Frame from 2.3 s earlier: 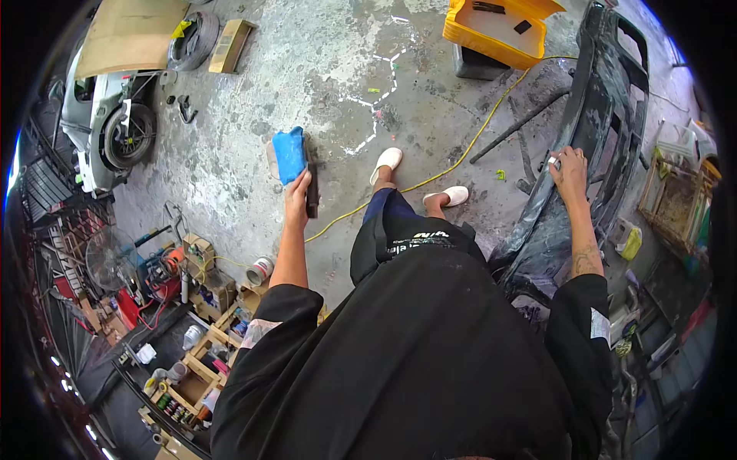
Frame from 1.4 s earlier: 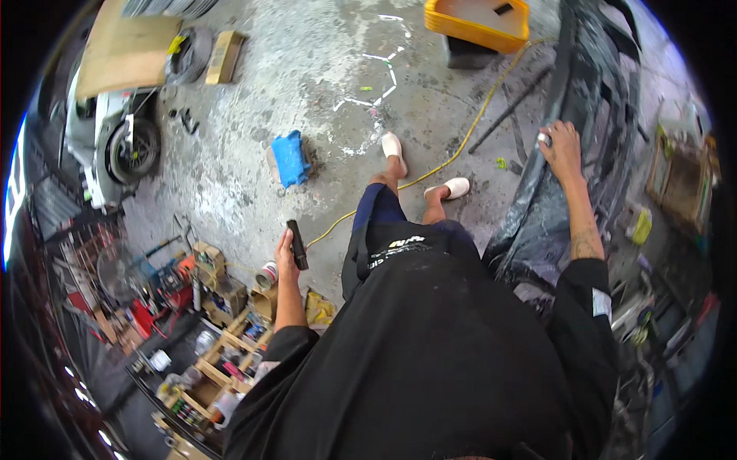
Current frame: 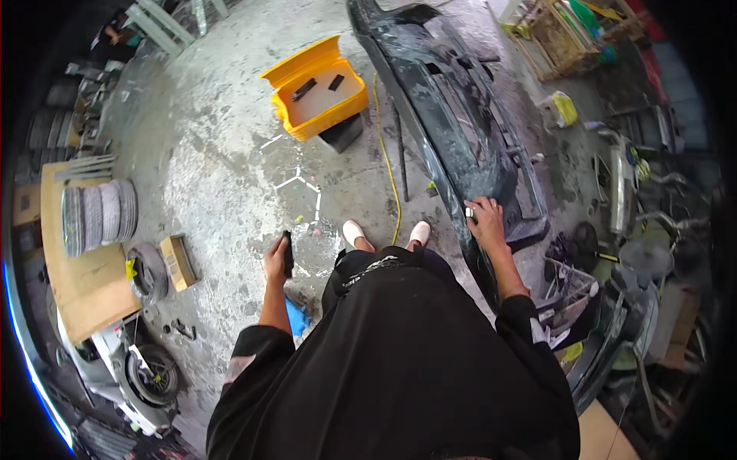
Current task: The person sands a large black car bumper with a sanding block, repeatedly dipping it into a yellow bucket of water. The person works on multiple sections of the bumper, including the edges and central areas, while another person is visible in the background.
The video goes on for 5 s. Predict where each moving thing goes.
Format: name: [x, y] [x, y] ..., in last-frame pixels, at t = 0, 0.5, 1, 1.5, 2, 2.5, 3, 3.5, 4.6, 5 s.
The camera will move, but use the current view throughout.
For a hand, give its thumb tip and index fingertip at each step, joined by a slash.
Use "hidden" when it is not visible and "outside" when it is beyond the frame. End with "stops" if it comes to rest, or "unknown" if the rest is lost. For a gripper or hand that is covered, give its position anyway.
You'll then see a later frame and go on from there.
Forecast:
black sanding block: [287, 254] [291, 186] [310, 105] [316, 95] [378, 62] [413, 116] [439, 177] [442, 173] [465, 213] [437, 181]
left hand: [286, 241]/[288, 237] [293, 171]/[290, 168] [316, 107]/[313, 97] [320, 99]/[321, 89] [387, 64]/[379, 46] [419, 119]/[413, 99] [447, 181]/[436, 161] [453, 171]/[438, 153] [475, 217]/[464, 198] [447, 187]/[433, 172]
right hand: [471, 220]/[468, 206] [485, 130]/[498, 114] [487, 100]/[495, 95] [458, 101]/[481, 84] [450, 94]/[471, 75] [455, 105]/[476, 80] [460, 102]/[478, 77] [462, 95]/[477, 75] [462, 89]/[468, 75] [453, 90]/[469, 70]

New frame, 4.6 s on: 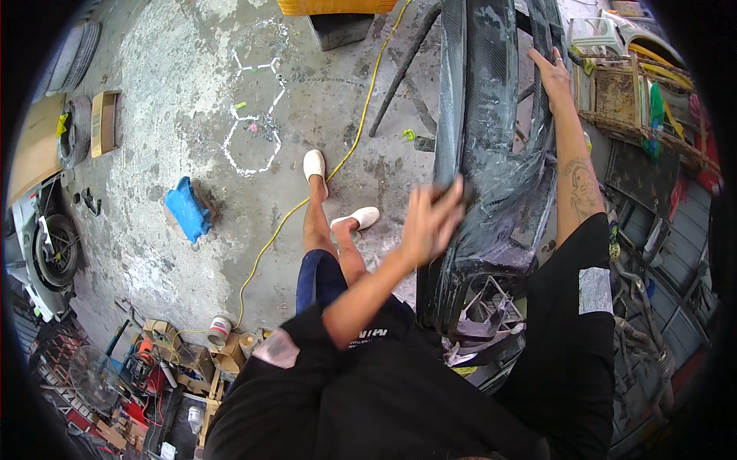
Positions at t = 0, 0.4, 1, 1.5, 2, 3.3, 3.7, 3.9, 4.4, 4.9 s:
black sanding block: [451, 198] [436, 134] [456, 131] [411, 33] [443, 88] [431, 154] [447, 159] [430, 25] [431, 51] outside
left hand: [460, 210]/[463, 179] [445, 150]/[439, 118] [468, 142]/[466, 109] [435, 57]/[421, 28] [455, 99]/[450, 69] [440, 151]/[444, 122] [451, 158]/[463, 129] [448, 51]/[443, 21] [444, 41]/[439, 22] outside
right hand: [529, 51]/[540, 44] [520, 43]/[546, 40] [530, 47]/[557, 48] [506, 37]/[533, 35] [520, 45]/[543, 44] [496, 42]/[536, 42] [509, 48]/[545, 46] [502, 38]/[537, 36] [508, 40]/[538, 33] [519, 67]/[548, 50]

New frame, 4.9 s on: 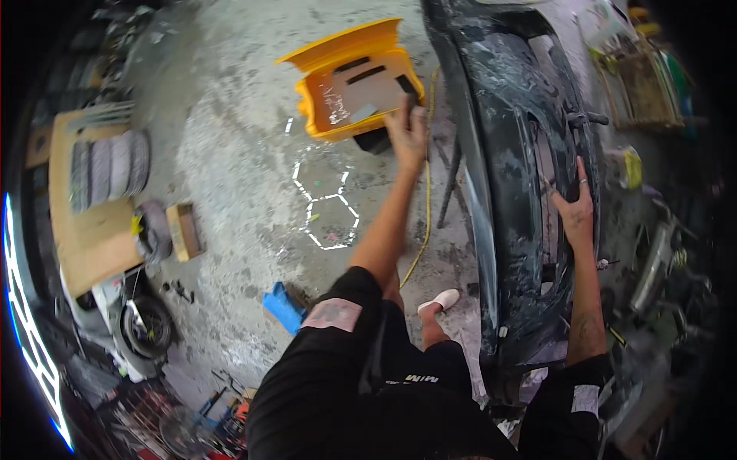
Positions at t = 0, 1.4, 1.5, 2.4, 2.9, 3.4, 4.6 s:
black sanding block: [411, 112] [485, 239] [454, 163] [477, 238] [497, 320] [499, 297] [491, 301]
left hand: [418, 112]/[408, 94] [493, 246]/[492, 221] [474, 168]/[455, 139] [491, 243]/[474, 220] [502, 328]/[502, 311] [508, 302]/[502, 281] [499, 309]/[494, 290]
right hand: [556, 192]/[581, 157] [552, 172]/[575, 145] [554, 159]/[569, 132] [564, 163]/[569, 138] [564, 168]/[577, 142] [567, 173]/[592, 143] [562, 174]/[586, 148]

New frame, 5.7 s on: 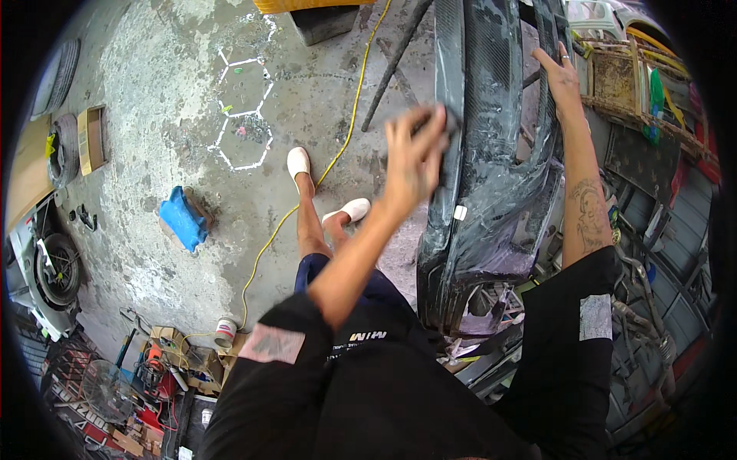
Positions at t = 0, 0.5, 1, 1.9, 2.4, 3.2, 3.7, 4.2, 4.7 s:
black sanding block: [433, 124] [442, 138] [447, 86] [464, 24] outside outside outside outside outside
left hand: [442, 138]/[446, 110] [454, 148]/[459, 120] [461, 105]/[461, 70] [481, 46]/[487, 12] outside outside outside outside outside
right hand: [536, 50]/[550, 42] [544, 54]/[569, 50] [537, 55]/[566, 50] [536, 57]/[561, 48] [519, 45]/[547, 36] [540, 90]/[565, 70] [552, 100]/[576, 89] [540, 85]/[562, 57] [530, 69]/[555, 48]

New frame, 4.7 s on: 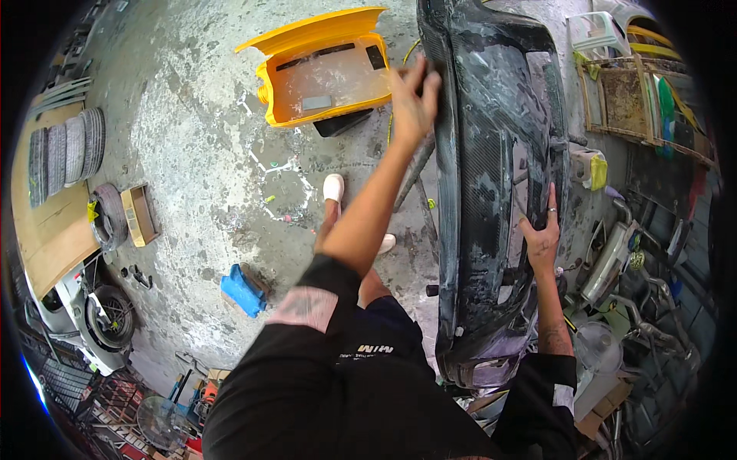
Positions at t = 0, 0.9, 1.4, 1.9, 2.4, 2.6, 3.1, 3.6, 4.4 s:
black sanding block: [421, 80] [430, 60] [446, 81] [433, 132] [445, 68] [436, 109] [438, 109] [429, 47] [427, 65]
left hand: [440, 79]/[424, 57] [431, 73]/[417, 46] [454, 102]/[451, 68] [444, 137]/[447, 104] [453, 88]/[453, 53] [444, 129]/[443, 97] [444, 124]/[444, 95] [445, 59]/[437, 30] [440, 82]/[435, 53]
right hand: [524, 219]/[552, 185] [517, 150]/[548, 116] [514, 151]/[544, 113] [517, 157]/[548, 118] [512, 153]/[543, 116] [517, 155]/[547, 119] [512, 147]/[541, 113] [508, 135]/[536, 103] [511, 142]/[537, 107]

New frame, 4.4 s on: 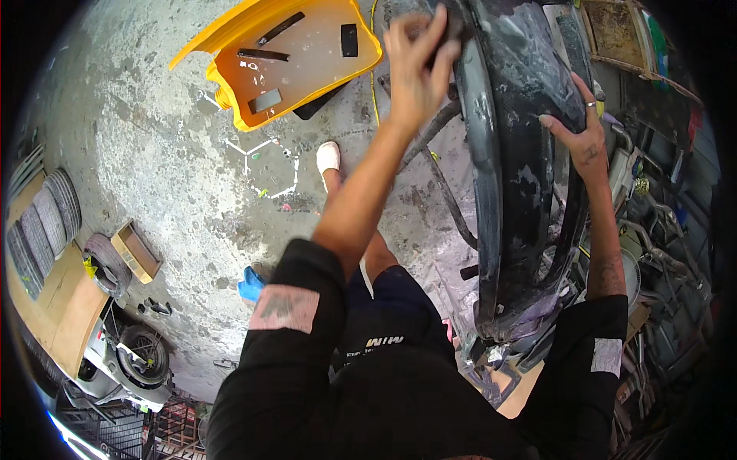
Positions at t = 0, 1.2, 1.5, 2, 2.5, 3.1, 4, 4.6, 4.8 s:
black sanding block: [438, 31] [388, 10] [377, 6] outside [455, 12] [493, 228] [477, 272] [291, 98] [289, 65]
left hand: [457, 51]/[449, 15] [282, 60]/[282, 58] [387, 16]/outside outside [468, 27]/outside [492, 229]/[510, 208] [481, 275]/[489, 260] [291, 73]/[296, 72] [273, 51]/[288, 47]
right hand: [545, 118]/[570, 76] [543, 117]/[570, 73] [554, 134]/[584, 92] [544, 123]/[574, 75] [546, 122]/[574, 82] [551, 111]/[579, 80] [531, 194]/[584, 165] [569, 191]/[597, 181] [565, 185]/[592, 173]

